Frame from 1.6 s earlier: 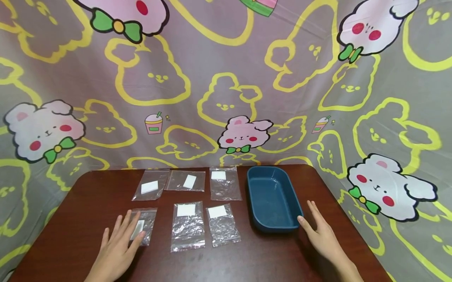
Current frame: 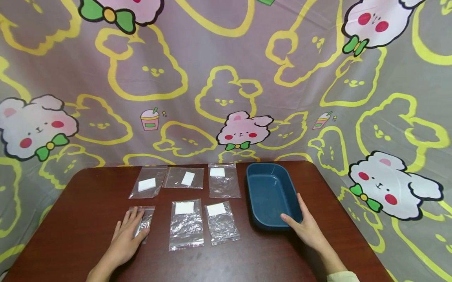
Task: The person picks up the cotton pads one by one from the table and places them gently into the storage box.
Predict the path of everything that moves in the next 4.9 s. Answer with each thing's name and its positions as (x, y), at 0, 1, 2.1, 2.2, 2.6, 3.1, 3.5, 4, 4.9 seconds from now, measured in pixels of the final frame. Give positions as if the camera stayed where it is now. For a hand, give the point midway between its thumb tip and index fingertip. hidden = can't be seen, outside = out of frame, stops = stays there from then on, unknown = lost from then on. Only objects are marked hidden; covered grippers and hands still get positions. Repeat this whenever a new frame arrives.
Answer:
small clear bag with cotton pad: (143, 224) (144, 219) (145, 212) (145, 211) (141, 206) (139, 198) (137, 196) (141, 198) (162, 197)
left hand: (146, 220) (142, 220) (141, 215) (140, 213) (136, 208) (134, 201) (131, 200) (136, 201) (157, 199)

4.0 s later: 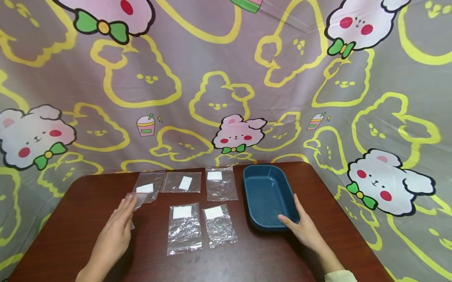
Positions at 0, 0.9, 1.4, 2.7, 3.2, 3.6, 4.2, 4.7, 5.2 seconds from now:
small clear bag with cotton pad: (138, 202) (159, 200) (175, 198) (217, 193) (237, 196) (255, 195) (273, 194) (275, 197) (277, 201)
left hand: (133, 205) (154, 203) (169, 202) (212, 196) (232, 199) (251, 198) (270, 197) unknown

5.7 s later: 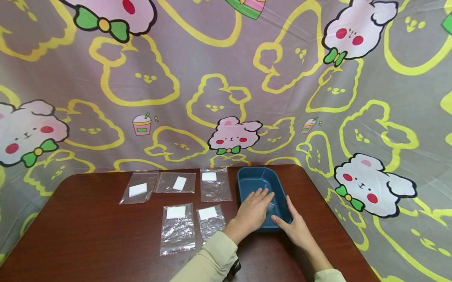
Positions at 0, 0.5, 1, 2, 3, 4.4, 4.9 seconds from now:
large clear bag with cotton pad: (178, 229) (178, 229) (178, 229) (178, 229) (184, 230) (183, 224) (184, 221)
left hand: (271, 201) (267, 200) (237, 196) (184, 210) (181, 216) (178, 211) (177, 208)

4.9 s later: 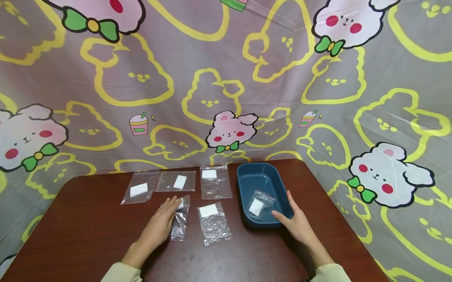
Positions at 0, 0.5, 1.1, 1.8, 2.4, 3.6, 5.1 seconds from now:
large clear bag with cotton pad: (179, 219) (173, 209) (160, 196) (162, 196) (176, 196) (232, 195) (267, 200)
left hand: (177, 206) (171, 197) (158, 185) (160, 186) (175, 186) (233, 183) (266, 187)

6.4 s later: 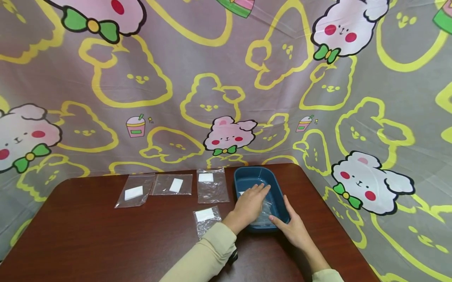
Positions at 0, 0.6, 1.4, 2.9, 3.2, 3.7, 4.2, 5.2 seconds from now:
left hand: (267, 194) (261, 195) (239, 197) (216, 214) (216, 215) (214, 214) stops

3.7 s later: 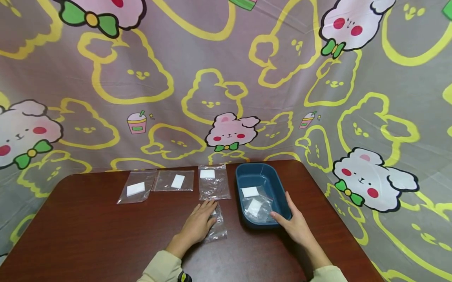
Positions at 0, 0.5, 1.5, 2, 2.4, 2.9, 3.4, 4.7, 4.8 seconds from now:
crinkled clear bag with cotton pad: (215, 223) (213, 221) (213, 221) (213, 221) (210, 215) (206, 207) (203, 200) (207, 197) (209, 197)
left hand: (216, 211) (214, 210) (214, 209) (212, 209) (209, 205) (206, 195) (204, 186) (208, 183) (210, 183)

